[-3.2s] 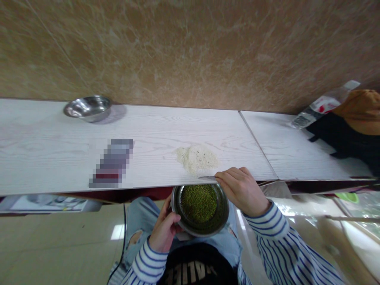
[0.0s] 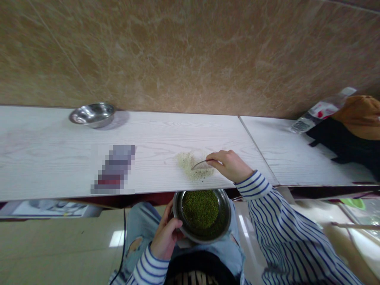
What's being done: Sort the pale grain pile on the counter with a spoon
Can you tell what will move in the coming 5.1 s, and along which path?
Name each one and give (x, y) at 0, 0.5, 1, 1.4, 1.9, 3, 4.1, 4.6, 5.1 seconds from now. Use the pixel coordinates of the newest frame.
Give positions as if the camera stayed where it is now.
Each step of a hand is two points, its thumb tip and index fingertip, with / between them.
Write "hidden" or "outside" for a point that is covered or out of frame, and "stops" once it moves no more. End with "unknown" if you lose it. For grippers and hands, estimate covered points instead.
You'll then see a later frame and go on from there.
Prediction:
thin curved spoon-like scraper: (201, 164) (203, 167) (204, 174) (203, 172) (210, 172) (210, 177) (209, 183) (207, 175) (213, 166)
right hand: (210, 161)/(205, 162) (211, 164)/(207, 164) (213, 172)/(208, 171) (211, 168)/(207, 168) (220, 172)/(216, 170) (221, 178)/(217, 176) (220, 185)/(215, 183) (217, 176)/(213, 175) (223, 168)/(220, 166)

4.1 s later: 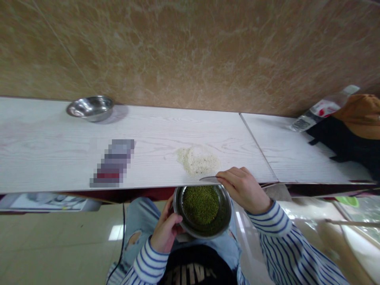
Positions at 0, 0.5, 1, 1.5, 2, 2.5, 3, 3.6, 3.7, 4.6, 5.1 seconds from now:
thin curved spoon-like scraper: (209, 178) (208, 171) (213, 162) (214, 166) (210, 169) (209, 176) (219, 165) (213, 167) (211, 168) (214, 174) (222, 164)
right hand: (220, 180)/(215, 179) (217, 172)/(213, 170) (223, 164)/(220, 162) (223, 167)/(220, 166) (220, 171)/(216, 169) (220, 177)/(217, 176) (229, 167)/(226, 165) (222, 169)/(219, 168) (220, 170)/(217, 169) (222, 174)/(219, 174) (230, 166)/(228, 165)

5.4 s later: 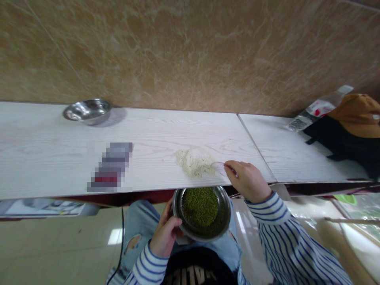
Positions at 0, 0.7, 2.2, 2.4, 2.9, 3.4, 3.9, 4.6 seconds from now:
thin curved spoon-like scraper: (218, 165) (213, 171) (213, 172) (213, 175) (209, 180) (209, 170) (206, 173) (201, 182)
right hand: (227, 168)/(223, 167) (221, 172)/(218, 172) (223, 173)/(219, 172) (222, 175)/(218, 175) (219, 180)/(215, 179) (218, 170)/(214, 169) (215, 172)/(211, 171) (210, 181)/(206, 180)

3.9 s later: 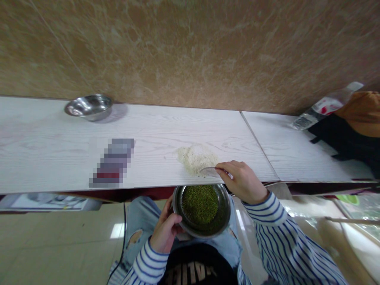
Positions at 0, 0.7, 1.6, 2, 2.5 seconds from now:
thin curved spoon-like scraper: (208, 170) (203, 179) (204, 172) (205, 168) (205, 173)
right hand: (218, 170)/(214, 169) (213, 179)/(208, 177) (214, 172)/(210, 171) (214, 169)/(210, 167) (214, 173)/(210, 170)

